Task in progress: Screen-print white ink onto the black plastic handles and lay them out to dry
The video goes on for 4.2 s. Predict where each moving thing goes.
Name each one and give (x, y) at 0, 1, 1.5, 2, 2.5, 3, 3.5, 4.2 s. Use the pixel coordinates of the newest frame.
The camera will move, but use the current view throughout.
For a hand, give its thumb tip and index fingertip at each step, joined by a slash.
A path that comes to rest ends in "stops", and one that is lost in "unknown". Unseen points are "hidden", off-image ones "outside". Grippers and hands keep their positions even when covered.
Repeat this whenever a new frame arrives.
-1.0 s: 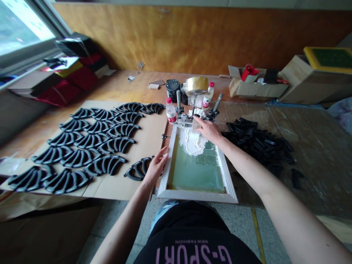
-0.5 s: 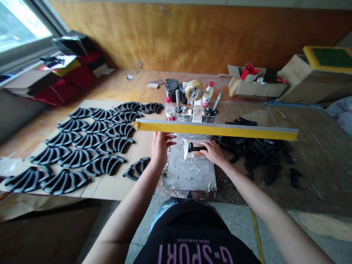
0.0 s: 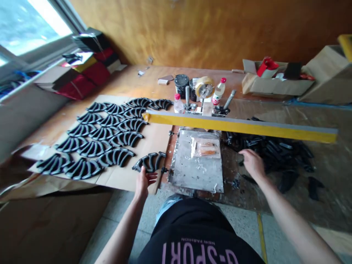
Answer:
bunch of black plastic handles: (150, 161) (150, 161) (140, 161) (137, 161) (136, 158) (137, 159) (137, 160) (149, 115)
black plastic handle: (149, 176) (130, 172) (126, 172) (126, 169) (124, 168) (126, 168) (127, 169) (138, 119)
left hand: (145, 167)/(155, 172) (148, 171)/(145, 166) (146, 166)/(145, 162) (146, 167)/(144, 159) (145, 162)/(142, 157) (152, 164)/(145, 161) (151, 165)/(147, 165) (159, 122)/(154, 120)
right hand: (243, 158)/(234, 155) (200, 150)/(197, 147) (153, 165)/(154, 161) (152, 163)/(153, 159) (151, 162)/(152, 157) (152, 161)/(153, 157) (151, 165)/(152, 160) (151, 166)/(151, 158)

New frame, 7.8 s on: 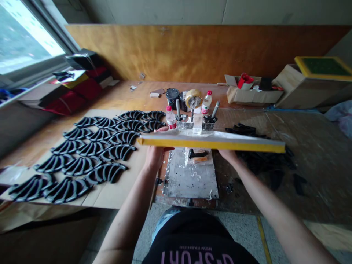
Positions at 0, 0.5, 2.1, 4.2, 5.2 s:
screen printing frame with green mesh: (205, 140) (206, 133) (206, 133) hidden (195, 167)
small ink-covered squeegee: (197, 122) (197, 122) (197, 122) (197, 122) (194, 159)
black plastic handle: (197, 154) (187, 156) (162, 158) hidden (150, 165)
left hand: (157, 131)/(168, 131) (193, 166)/(195, 168) (166, 163)/(166, 170) unknown
right hand: (216, 142)/(216, 142) (199, 159)/(196, 155) (234, 159)/(230, 159) unknown

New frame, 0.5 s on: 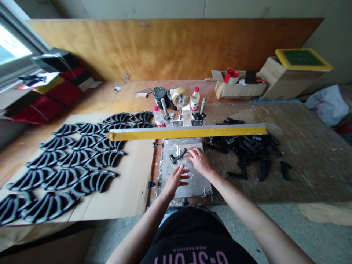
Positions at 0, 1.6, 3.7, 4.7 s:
screen printing frame with green mesh: (187, 131) (187, 131) hidden (188, 166)
small ink-covered squeegee: (187, 117) (187, 117) (187, 117) (185, 158)
black plastic handle: (178, 156) (153, 161) hidden (139, 170)
left hand: (184, 166)/(187, 167) (156, 166)/(158, 172) unknown
right hand: (190, 158)/(187, 154) (225, 153)/(222, 154) unknown

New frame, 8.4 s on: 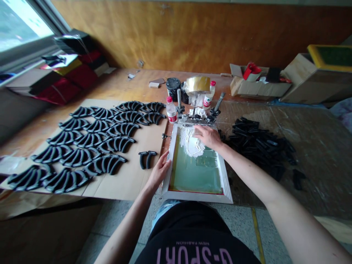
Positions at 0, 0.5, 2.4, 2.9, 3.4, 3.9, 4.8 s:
screen printing frame with green mesh: (196, 161) (211, 123) (201, 160) (196, 161) (196, 161) (206, 153) (196, 127)
small ink-covered squeegee: (197, 133) (204, 112) (204, 112) (195, 142) (194, 154) (202, 115) (202, 115)
black plastic handle: hidden (198, 148) (137, 161) stops
left hand: (170, 159)/(169, 152) (156, 124)/(169, 123) (163, 145)/(170, 144) (172, 158)/(170, 153) (172, 158)/(170, 152) (159, 136)/(168, 136) (130, 170)/(133, 178)
right hand: (196, 137)/(194, 130) (209, 148)/(208, 141) (224, 138)/(219, 134) (198, 144)/(197, 146) (196, 153)/(194, 154) (222, 126)/(221, 126) (258, 154)/(252, 148)

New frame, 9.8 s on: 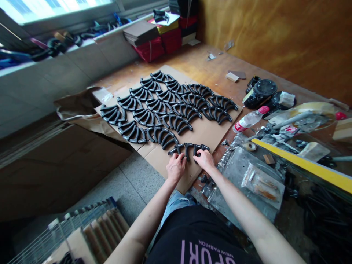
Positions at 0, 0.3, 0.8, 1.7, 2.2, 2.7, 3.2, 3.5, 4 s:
black plastic handle: (204, 150) (203, 153) (200, 161) (197, 160) (198, 161) (200, 161) (220, 133) (219, 135) (222, 136)
black plastic handle: (196, 149) (196, 152) (192, 159) (190, 159) (192, 157) (194, 156) (214, 129) (215, 130) (217, 131)
black plastic handle: (187, 150) (187, 151) (184, 158) (185, 155) (187, 154) (189, 151) (211, 125) (211, 126) (214, 127)
black plastic handle: (179, 150) (180, 151) (176, 153) (180, 151) (181, 152) (182, 149) (206, 122) (207, 122) (210, 124)
black plastic handle: (173, 153) (173, 154) (169, 155) (174, 151) (174, 153) (175, 149) (200, 121) (201, 122) (203, 123)
left hand: (185, 158)/(184, 154) (186, 161)/(184, 159) (180, 163)/(180, 160) (181, 161)/(182, 154) (190, 171)/(187, 159) (196, 166)/(191, 156) (217, 137)/(212, 130) (215, 138)/(211, 131) (216, 141)/(212, 130)
right hand: (196, 156)/(197, 154) (194, 160)/(196, 157) (192, 167)/(192, 165) (192, 172)/(191, 165) (194, 172)/(192, 164) (221, 176)/(216, 169) (235, 185)/(230, 179) (238, 189)/(234, 182) (269, 212)/(265, 205)

